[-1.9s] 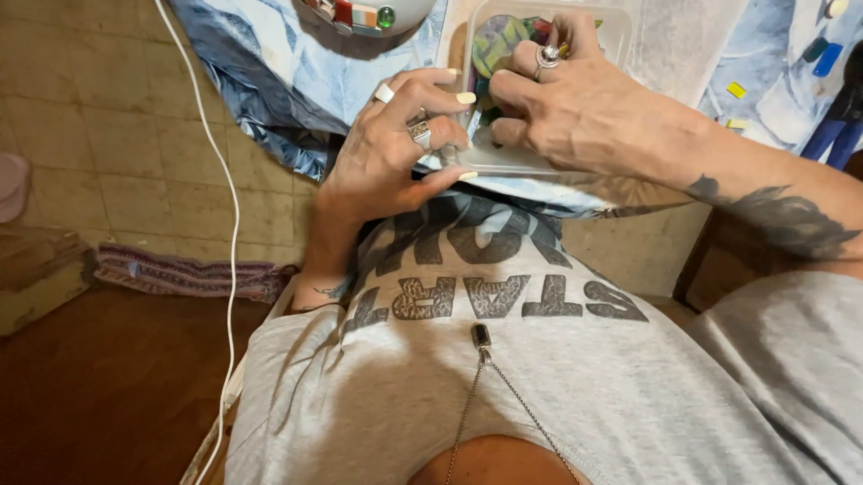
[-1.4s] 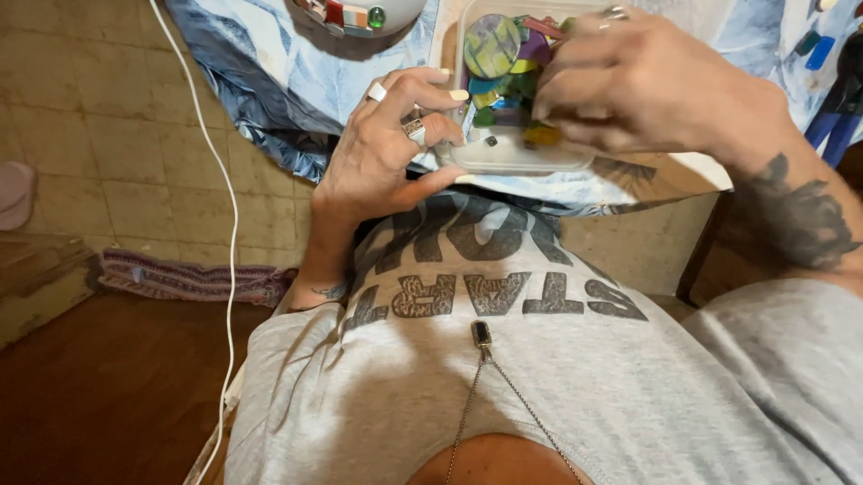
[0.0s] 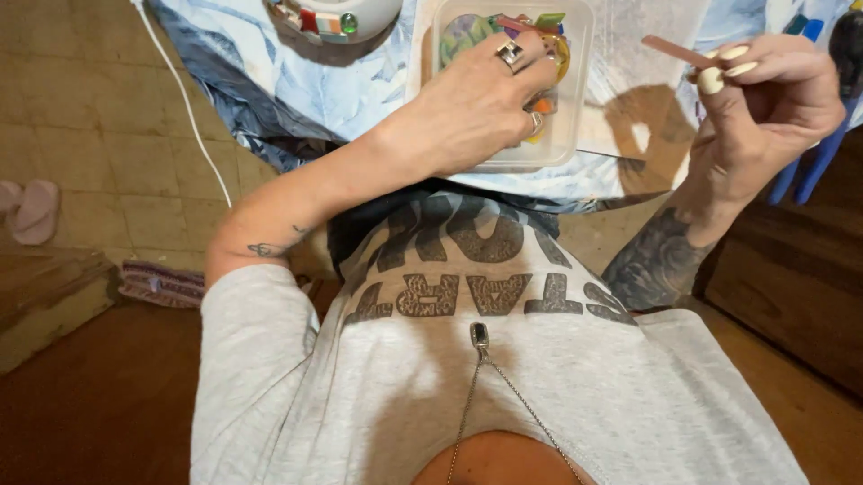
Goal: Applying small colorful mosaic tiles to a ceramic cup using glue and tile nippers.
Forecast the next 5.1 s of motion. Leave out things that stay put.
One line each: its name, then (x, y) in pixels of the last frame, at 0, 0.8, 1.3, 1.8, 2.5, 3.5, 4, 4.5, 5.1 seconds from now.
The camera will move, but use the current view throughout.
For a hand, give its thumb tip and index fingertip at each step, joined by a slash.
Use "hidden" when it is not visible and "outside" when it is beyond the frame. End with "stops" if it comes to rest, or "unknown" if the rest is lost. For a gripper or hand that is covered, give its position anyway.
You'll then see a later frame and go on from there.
long pink glass strip: (678, 53) (662, 66) (604, 65) (644, 68) (649, 71) hidden hidden hidden hidden
small brown tile: hidden hidden hidden hidden hidden (569, 84) (566, 84) (563, 85) (756, 119)
left hand: (520, 126)/(511, 117) (460, 56)/(447, 70) (488, 108)/(475, 108) (546, 117)/(525, 123) unknown
right hand: (705, 63)/(740, 74) (691, 70)/(720, 80) (643, 76)/(665, 76) (678, 78)/(706, 87) (678, 81)/(708, 92) (549, 96)/(576, 63) (544, 100)/(577, 54) (554, 109)/(583, 57) (759, 120)/(772, 116)

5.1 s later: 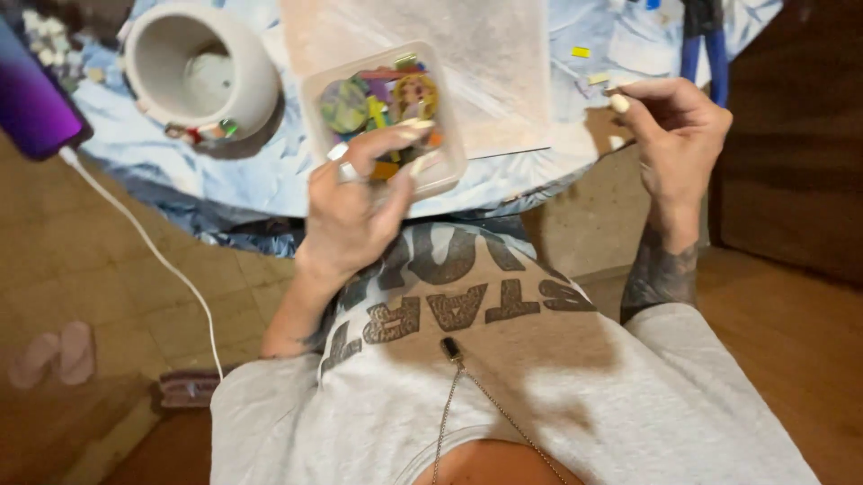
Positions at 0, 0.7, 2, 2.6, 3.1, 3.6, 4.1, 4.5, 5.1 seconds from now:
round gold glitter disc: (414, 97) (414, 97) hidden (367, 92) (367, 91) hidden hidden hidden hidden
left hand: (411, 163)/(398, 133) (295, 175)/(283, 161) (337, 205)/(310, 179) (340, 206)/(313, 178) (340, 214)/(314, 178) (329, 185)/(317, 199) (317, 178)/(316, 200) (323, 176)/(316, 201) (370, 123)/(372, 113)
right hand: (610, 95)/(618, 88) (664, 47)/(654, 38) (344, 156)/(330, 131) (369, 157)/(361, 139) (376, 158)/(365, 140) (342, 142)/(314, 104) (374, 168)/(351, 145) (390, 166)/(366, 145) (403, 166)/(383, 151)

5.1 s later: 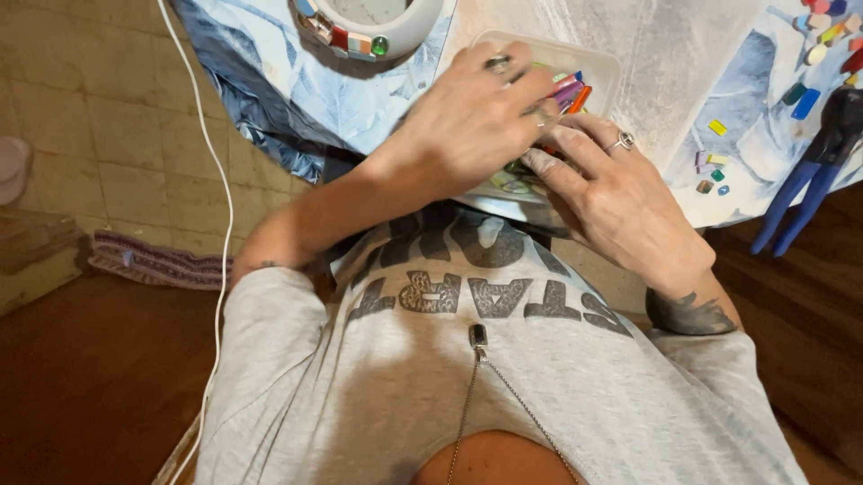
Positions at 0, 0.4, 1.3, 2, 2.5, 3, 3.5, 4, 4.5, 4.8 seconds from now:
clear plastic tub of tiles: (537, 115) (544, 118) (549, 116) (553, 124) (557, 125) (556, 126) (551, 125) (552, 130) (563, 129) (567, 128)
left hand: (529, 119)/(535, 109) (468, 109)/(444, 125) (556, 82)/(544, 108) (503, 86)/(485, 102) (536, 117)/(529, 109) (522, 88)/(530, 76) (554, 113)/(566, 100) (524, 95)/(511, 92) (528, 107)/(521, 113) (561, 100)/(553, 91)
right hand: (543, 179)/(530, 154) (543, 183)/(528, 153) (557, 177)/(542, 152) (561, 175)/(543, 150) (556, 191)/(556, 177) (558, 202)/(556, 183) (554, 205)/(553, 186) (554, 206)/(552, 187) (562, 204)/(559, 186) (554, 197)/(553, 185)

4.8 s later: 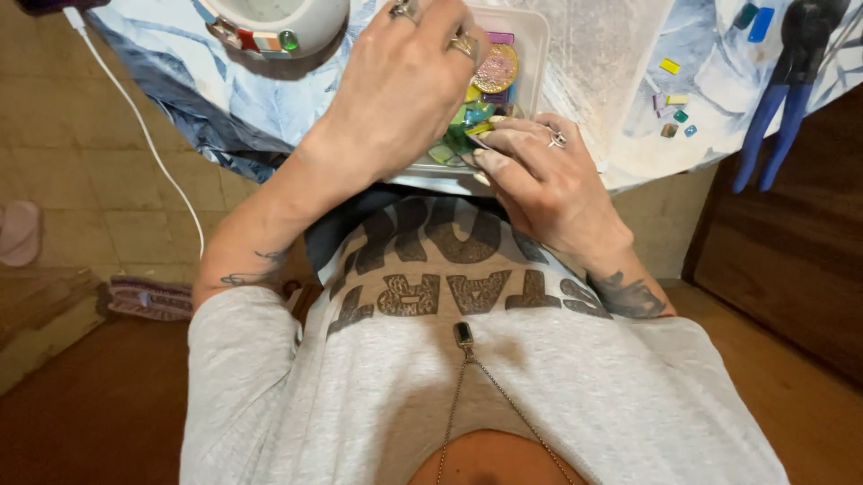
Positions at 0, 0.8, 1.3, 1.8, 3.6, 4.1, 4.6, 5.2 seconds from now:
clear plastic tub of tiles: (472, 92) (462, 100) (462, 100) (462, 100) (458, 92) (456, 85) (447, 105) (455, 138)
green plastic lid: hidden hidden hidden hidden hidden hidden outside (451, 99)
purple glitter strip: (500, 38) (526, 83) (516, 111) (521, 95) hidden hidden hidden hidden
left hand: (470, 66)/(460, 58) (519, 100)/(534, 53) (527, 125)/(550, 82) (509, 86)/(541, 61) (400, 111)/(386, 117) (395, 102)/(379, 99) (334, 109)/(339, 129) (369, 121)/(361, 141)
right hand: (484, 166)/(481, 153) (657, 105)/(671, 107) (617, 113)/(619, 108) (577, 123)/(559, 97) unknown

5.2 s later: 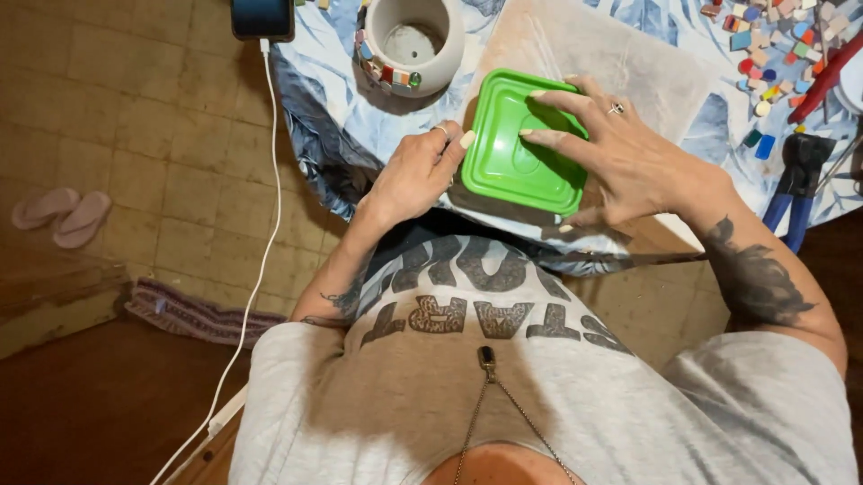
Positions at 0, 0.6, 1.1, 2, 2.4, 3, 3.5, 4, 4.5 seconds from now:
clear plastic tub of tiles: (529, 168) (525, 167) (586, 3) hidden hidden hidden hidden hidden hidden
green plastic lid: (530, 141) (531, 145) outside hidden hidden hidden hidden hidden hidden
ceramic cup with mosaic tiles: (410, 40) (410, 40) (410, 40) (410, 40) (410, 40) (395, 34) (442, 56) (554, 83) (600, 92)
left hand: (471, 140)/(453, 160) (478, 147)/(457, 164) outside/(456, 35) outside (672, 261)/(736, 154) (321, 351)/(383, 319) (307, 321)/(370, 301) (519, 162)/(527, 99) (603, 163)/(580, 82)
right hand: (573, 225)/(524, 134) (562, 232)/(525, 130) (689, 169)/outside (773, 172)/outside (819, 132)/(709, 37) (397, 101)/outside (448, 99)/outside (591, 132)/outside (646, 149)/(628, 5)

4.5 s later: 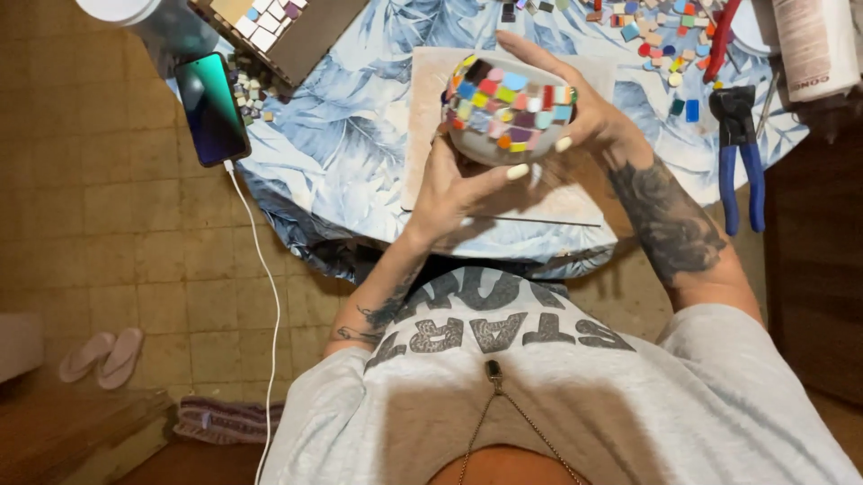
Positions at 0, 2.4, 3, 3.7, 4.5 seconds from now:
ceramic cup with mosaic tiles: (508, 110) (499, 65) (491, 43) (469, 36) (470, 43)
white glue bottle: (813, 47) (806, 26) outside outside outside
left hand: (521, 171)/(485, 109) (504, 122)/(492, 57) (487, 87)/(488, 35) (468, 69)/(469, 23) (468, 76)/(465, 37)
right hand: (557, 147)/(499, 38) (777, 45)/(851, 11) outside outside (616, 24)/outside

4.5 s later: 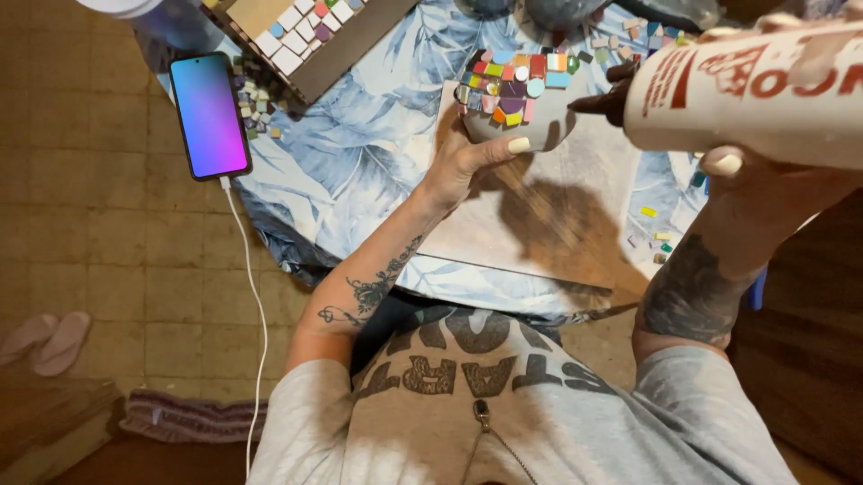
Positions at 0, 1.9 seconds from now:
left hand: (519, 145)/(514, 94) (524, 146)/(527, 106)
right hand: (716, 154)/(848, 92) (653, 141)/(782, 136)

